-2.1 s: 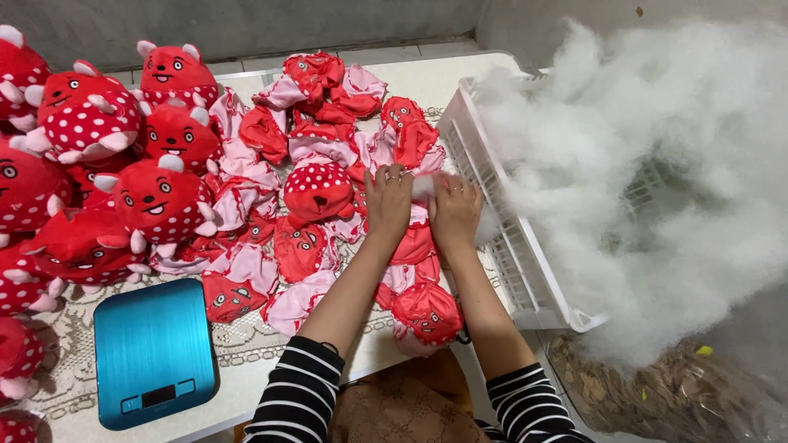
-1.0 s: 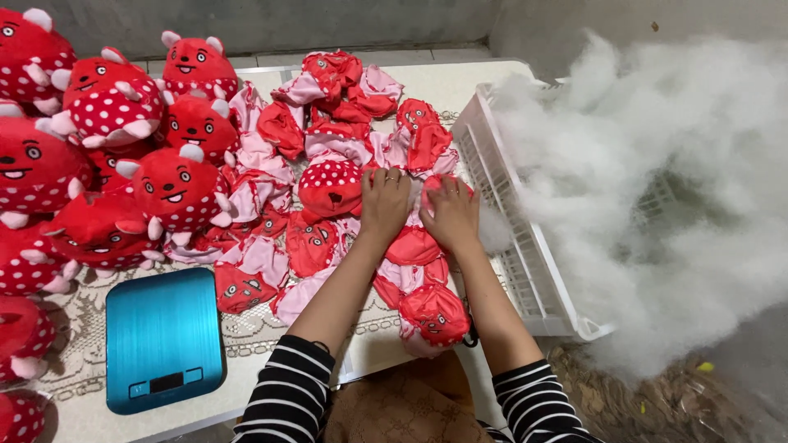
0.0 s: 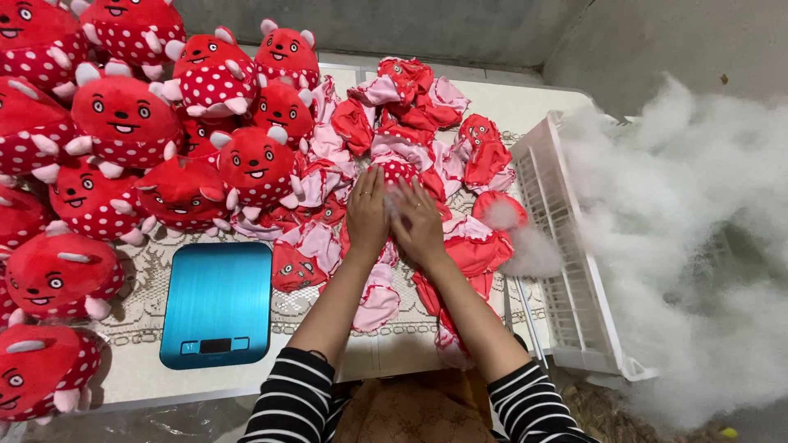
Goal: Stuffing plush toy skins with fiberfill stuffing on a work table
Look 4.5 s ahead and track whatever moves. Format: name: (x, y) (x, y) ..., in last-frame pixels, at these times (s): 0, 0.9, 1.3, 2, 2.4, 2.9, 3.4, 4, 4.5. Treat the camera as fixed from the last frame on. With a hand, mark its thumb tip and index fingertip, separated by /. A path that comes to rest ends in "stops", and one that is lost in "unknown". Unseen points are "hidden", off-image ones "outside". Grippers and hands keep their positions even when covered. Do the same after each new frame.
left hand: (385, 196)/(382, 169) (386, 199)/(384, 175) (387, 197)/(384, 174) (390, 198)/(384, 170) (385, 198)/(382, 169) (390, 206)/(390, 169) (388, 209)/(388, 167) (383, 203)/(388, 170) (390, 201)/(398, 173)
right hand: (392, 212)/(387, 195) (392, 207)/(383, 178) (392, 199)/(394, 194) (397, 215)/(399, 190) (399, 188)/(402, 173) (398, 174)/(394, 158) (402, 175)/(398, 173) (405, 194)/(400, 182) (405, 190)/(401, 186)

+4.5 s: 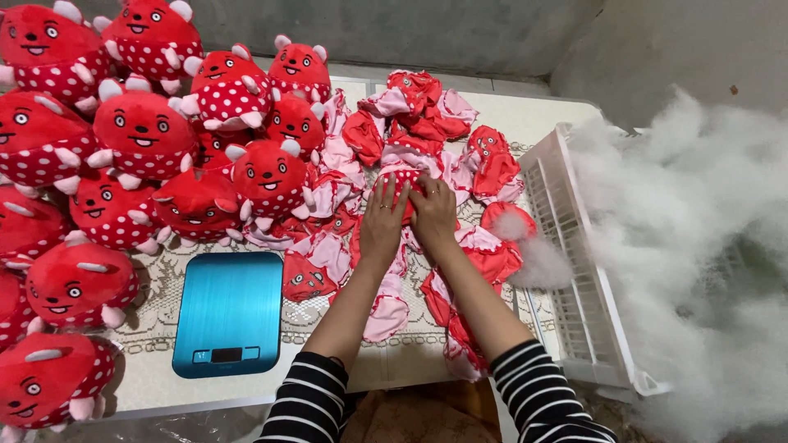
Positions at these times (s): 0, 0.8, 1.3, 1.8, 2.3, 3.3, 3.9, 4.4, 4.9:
left hand: (400, 210)/(408, 183) (402, 210)/(409, 195) (392, 208)/(396, 200) (396, 219)/(398, 192) (397, 208)/(395, 197) (398, 208)/(399, 189) (393, 209)/(395, 202) (390, 205)/(396, 201) (392, 207)/(395, 212)
right hand: (414, 200)/(411, 195) (416, 205)/(408, 202) (407, 213)/(400, 186) (420, 207)/(409, 195) (409, 201)/(404, 194) (411, 202)/(405, 194) (412, 202)/(400, 193) (416, 207)/(406, 200) (417, 210)/(400, 192)

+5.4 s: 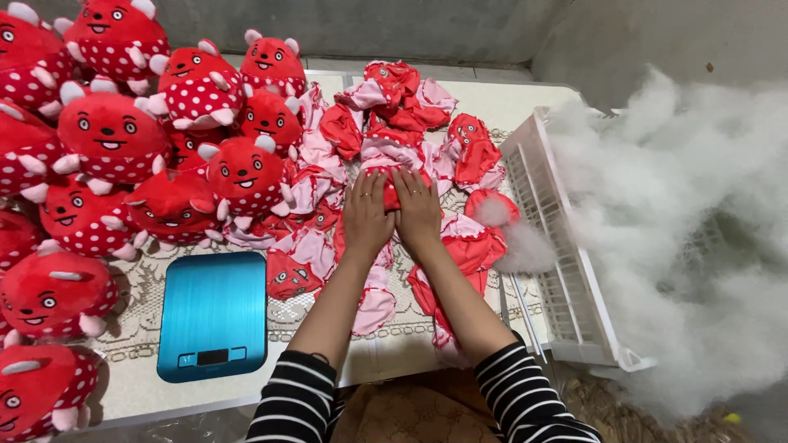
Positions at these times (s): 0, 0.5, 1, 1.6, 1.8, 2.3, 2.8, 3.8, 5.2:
red polka-dot plush toy skin: (389, 188) (398, 192) (401, 188) (381, 188) (381, 187) (374, 182) stops
small white fiberfill ball: (491, 212) (470, 203) (448, 194) (390, 201) (388, 199) (380, 190) (381, 191) hidden hidden
left hand: (392, 212)/(385, 175) (459, 215)/(467, 193) (422, 216)/(414, 168) (389, 212)/(383, 183) (385, 202)/(376, 181) (370, 195)/(358, 173) (369, 206)/(357, 169) (376, 205)/(369, 174) (376, 199)/(369, 171)
right hand: (401, 202)/(392, 167) (479, 215)/(486, 189) (453, 204)/(455, 175) (397, 205)/(390, 191) (396, 205)/(391, 195) (382, 180)/(381, 162) (378, 190)/(382, 162) (380, 165)/(368, 151) (389, 192)/(379, 153)

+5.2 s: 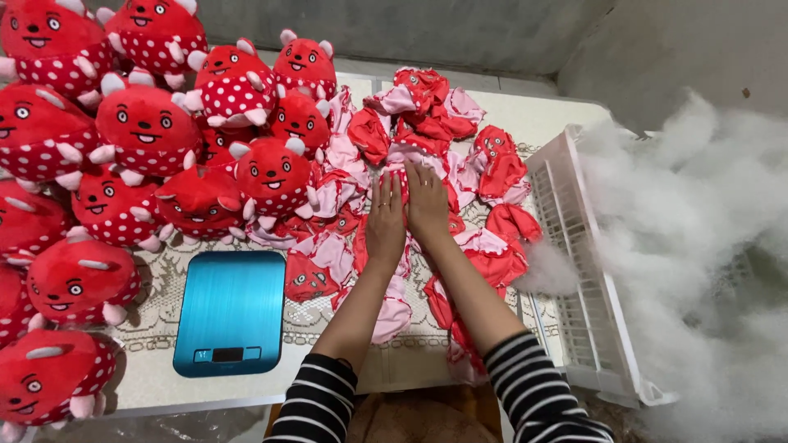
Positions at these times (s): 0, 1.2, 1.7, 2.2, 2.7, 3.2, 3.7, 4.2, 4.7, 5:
red polka-dot plush toy skin: (399, 187) (401, 189) (407, 196) (401, 195) (413, 198) (406, 192) stops
left hand: (400, 205)/(396, 177) (391, 210)/(393, 182) (391, 210)/(393, 178) (389, 212)/(392, 182) (400, 215)/(414, 178) (404, 208)/(402, 197) (401, 209)/(404, 196) (393, 210)/(397, 199) (397, 203)/(403, 189) (394, 201)/(397, 194)
right hand: (414, 199)/(407, 160) (411, 181)/(399, 173) (424, 210)/(400, 178) (409, 193)/(397, 175) (427, 212)/(427, 171) (414, 212)/(413, 186) (416, 209)/(416, 205) (411, 205)/(407, 194) (416, 203)/(412, 198) (411, 210)/(406, 185)

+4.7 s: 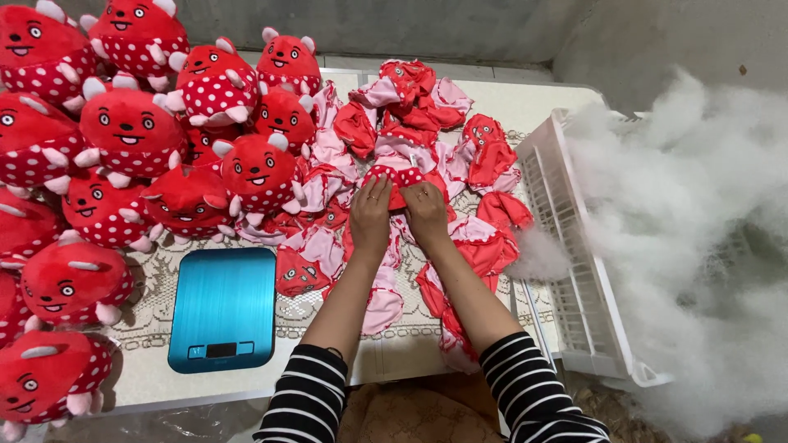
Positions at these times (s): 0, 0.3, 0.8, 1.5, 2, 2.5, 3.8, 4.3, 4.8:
larger white fiberfill clump: (539, 253) (539, 253) (539, 253) (539, 253) (539, 253) (539, 253) hidden (466, 201) (449, 203)
left hand: (385, 195)/(390, 181) (382, 193)/(384, 186) (384, 189)/(392, 186) (395, 200)/(395, 186) (384, 192)/(390, 189) (408, 202)/(400, 170) (506, 220)/(520, 193) (450, 192)/(450, 196) (440, 212)/(432, 190)
right hand: (404, 194)/(400, 189) (400, 202)/(392, 177) (399, 198)/(392, 186) (408, 193)/(399, 186) (405, 194)/(396, 183) (413, 198)/(405, 177) (516, 219)/(527, 195) (478, 197)/(477, 189) (455, 210)/(463, 186)

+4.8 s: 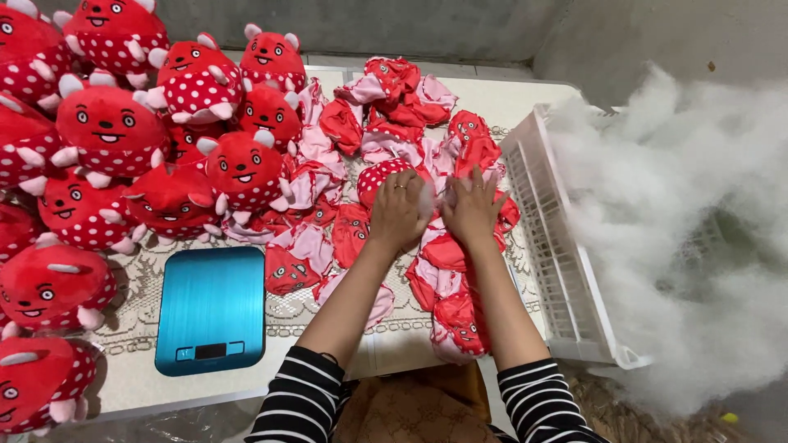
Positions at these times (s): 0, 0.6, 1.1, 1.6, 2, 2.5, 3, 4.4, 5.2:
left hand: (428, 207)/(420, 185) (407, 192)/(394, 160) (379, 199)/(368, 167) (381, 194)/(378, 171) (380, 195)/(375, 170) (378, 198)/(375, 170) stops
right hand: (443, 205)/(450, 181) (415, 204)/(417, 163) (386, 209)/(382, 197) (394, 185)/(391, 165) (389, 194)/(377, 163) (388, 189)/(384, 179) (391, 190)/(385, 151) (391, 202)/(374, 160) (388, 210)/(375, 157)

